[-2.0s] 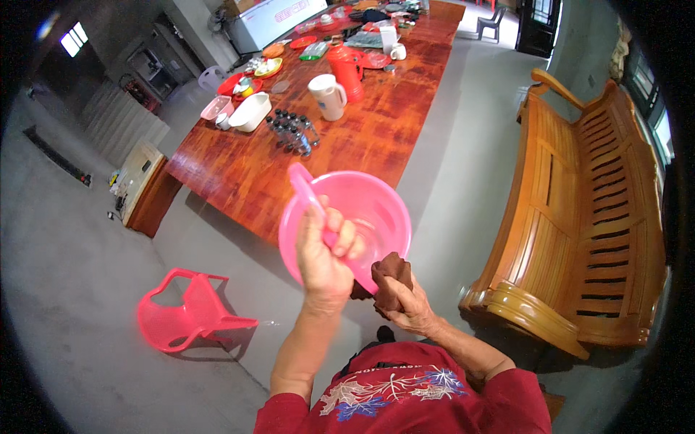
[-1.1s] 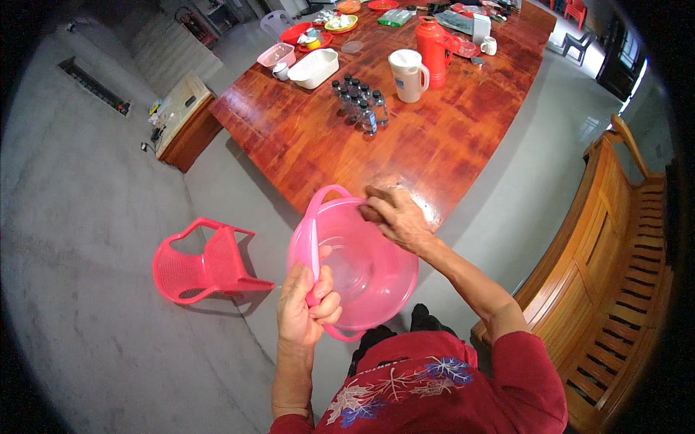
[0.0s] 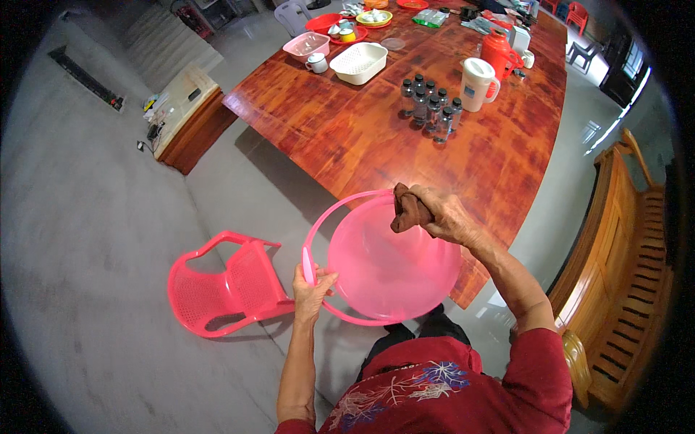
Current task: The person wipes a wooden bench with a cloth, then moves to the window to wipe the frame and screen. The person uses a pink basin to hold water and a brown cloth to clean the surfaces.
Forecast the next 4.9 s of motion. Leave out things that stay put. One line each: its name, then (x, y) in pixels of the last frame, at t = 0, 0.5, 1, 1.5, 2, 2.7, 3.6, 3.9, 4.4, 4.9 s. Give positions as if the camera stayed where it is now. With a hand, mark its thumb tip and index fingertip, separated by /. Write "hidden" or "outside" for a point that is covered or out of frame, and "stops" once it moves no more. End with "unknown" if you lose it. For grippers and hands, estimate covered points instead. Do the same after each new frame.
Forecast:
pink plastic bucket: (391, 260) (431, 237) (452, 201) (457, 191) (499, 197) (551, 295) (535, 248) (505, 222) (497, 221) (511, 217)
brown cloth: (409, 209) (403, 159) (488, 172) (503, 224) (537, 231) (545, 271) (522, 237) (539, 245) (545, 228) (543, 248)
left hand: (333, 274)/(319, 263) (369, 249)/(364, 241) (401, 220)/(394, 213) (408, 199)/(401, 195) (465, 252)/(475, 207) (518, 283)/(523, 267) (503, 236)/(501, 228) (481, 216)/(481, 206) (477, 213)/(480, 202) (481, 212)/(489, 193)
right hand: (422, 218)/(409, 188) (394, 200)/(387, 178) (493, 186)/(496, 160) (493, 224)/(500, 218) (530, 233)/(539, 229) (522, 279)/(553, 273) (503, 255)/(525, 237) (537, 248)/(543, 242) (529, 237)/(547, 231) (530, 246)/(546, 248)

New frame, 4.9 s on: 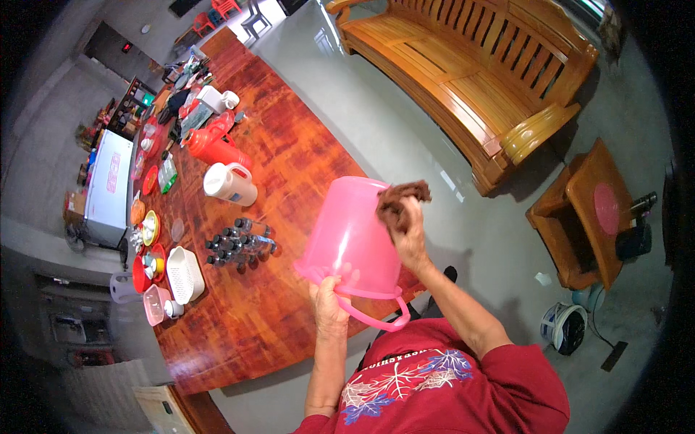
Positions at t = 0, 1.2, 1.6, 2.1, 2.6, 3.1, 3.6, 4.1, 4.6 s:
pink plastic bucket: (354, 239) (496, 200) (550, 179) (574, 155) (564, 126) (575, 129) (592, 118) (575, 116) (554, 99)
brown cloth: (399, 204) (476, 161) (543, 170) (596, 137) (569, 100) (568, 108) (613, 124) (618, 111) (611, 92)
left hand: (337, 278)/(323, 258) (474, 269)/(477, 253) (497, 160)/(519, 157) (559, 153)/(558, 148) (560, 150)/(559, 146) (555, 130)/(555, 132) (580, 111)/(579, 111) (559, 95)/(552, 93) (533, 77)/(529, 80)
right hand: (391, 220)/(399, 200) (476, 185)/(477, 156) (533, 201)/(539, 182) (588, 148)/(602, 136) (571, 102)/(569, 100) (561, 123)/(571, 106) (617, 123)/(612, 121) (619, 120)/(621, 111) (607, 102)/(615, 91)

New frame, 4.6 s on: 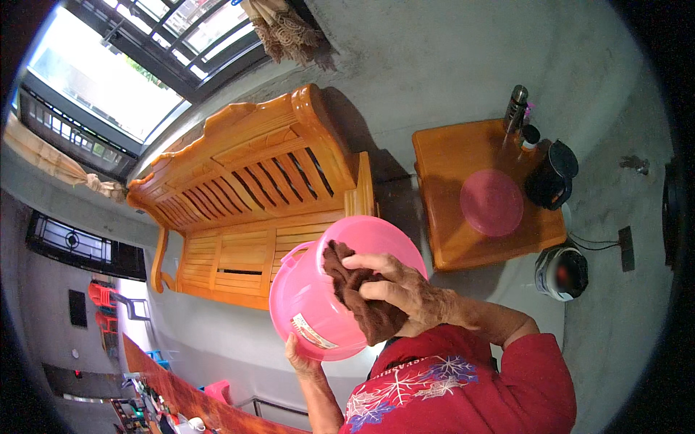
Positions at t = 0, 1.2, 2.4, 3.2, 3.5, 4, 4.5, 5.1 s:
pink plastic bucket: (331, 288) (341, 277) (341, 270) (341, 294) (340, 306) (341, 271) (346, 276) (351, 274)
brown cloth: (358, 293) (374, 263) (312, 279) (323, 332) (347, 265) (326, 290) (353, 230) (305, 271)
left hand: (291, 334)/(294, 317) (302, 322)/(302, 304) (351, 308)/(346, 303) (302, 303)/(300, 301) (307, 308)/(300, 301) (313, 293)/(296, 285) (318, 292)/(308, 287) (320, 306)/(321, 298)
right hand: (367, 328)/(360, 294) (376, 293)/(361, 270) (315, 292)/(314, 267) (331, 341)/(321, 329) (347, 274)/(347, 255) (334, 311)/(322, 295) (346, 226)/(354, 221) (310, 274)/(305, 262)

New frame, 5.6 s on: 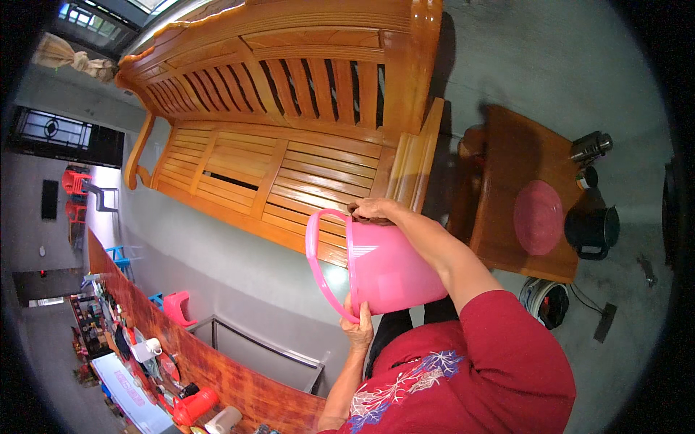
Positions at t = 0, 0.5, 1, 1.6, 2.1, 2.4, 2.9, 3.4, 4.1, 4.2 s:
pink plastic bucket: (395, 265) (409, 249) (411, 257) (408, 260) (399, 269) (393, 267) (389, 278) (380, 334) (521, 364) (533, 361)
brown cloth: (364, 215) (386, 269) (416, 201) (404, 264) (354, 212) (387, 212) (415, 197) (420, 246) (493, 240) (502, 241)
left hand: (365, 301)/(354, 290) (358, 282)/(350, 272) (350, 287)/(341, 275) (343, 276)/(338, 266) (355, 289)/(346, 275) (345, 296)/(338, 285) (303, 276)/(301, 265) (309, 265)/(306, 251) (358, 246)/(361, 245) (366, 244)/(367, 243)
right hand: (356, 214)/(350, 214) (400, 291)/(385, 282) (420, 203)/(416, 197) (411, 286)/(401, 274) (358, 207)/(347, 209) (384, 220)/(378, 217) (421, 202)/(415, 186) (421, 257)/(412, 242) (472, 269)/(489, 260) (483, 265)/(501, 254)

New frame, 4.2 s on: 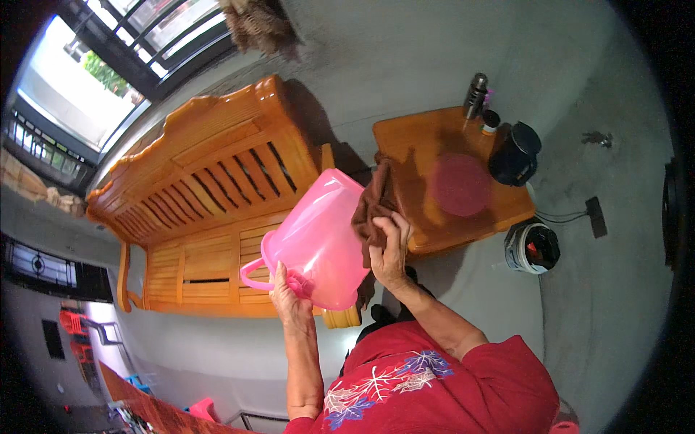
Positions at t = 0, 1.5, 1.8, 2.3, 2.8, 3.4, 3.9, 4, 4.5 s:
pink plastic bucket: (323, 240) (418, 120) (420, 119) (428, 133) (440, 140) stops
brown cloth: (375, 210) (460, 247) (464, 248) (507, 262) (492, 198) (468, 168) (481, 179) (478, 194) (419, 202)
round pink lid: (462, 184) (462, 184) (459, 191) (487, 208) (470, 132) (443, 118) stops
left hand: (278, 260)/(281, 261) (437, 144)/(442, 129) (444, 141)/(447, 128) (453, 160)/(457, 141) (412, 127)/(410, 131) (417, 139)/(407, 138) (415, 144)/(404, 146) (419, 155)/(411, 160) (364, 265)/(348, 264)
right hand: (373, 236)/(379, 220) (465, 229)/(467, 233) (469, 234)/(466, 236) (507, 251)/(505, 254) (494, 183)/(489, 185) (469, 152)/(470, 156) (479, 159)/(477, 165) (479, 176)/(473, 180) (422, 193)/(413, 194)

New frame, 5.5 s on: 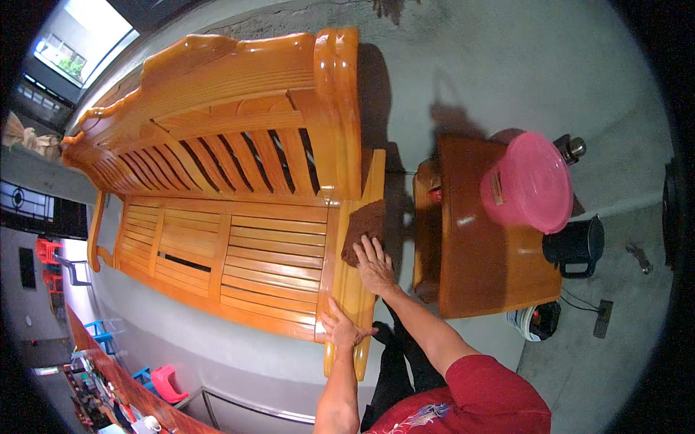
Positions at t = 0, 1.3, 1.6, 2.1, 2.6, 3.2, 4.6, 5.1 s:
brown cloth: (364, 229) (349, 216) (354, 285) (381, 172) (358, 227) (346, 356) (347, 274) (354, 224)
left hand: (376, 332)/(327, 301) (377, 334)/(328, 302) (374, 331)/(326, 302) (378, 337)/(329, 307) (378, 333)/(330, 302) (323, 352)/(329, 347) (363, 330)/(326, 316) (374, 332)/(331, 314)
right hand: (361, 265)/(357, 245) (353, 242)/(344, 221) (359, 311)/(352, 297) (375, 203)/(372, 182) (364, 256)/(353, 238) (354, 374)/(344, 371) (360, 297)/(346, 283) (358, 254)/(353, 238)

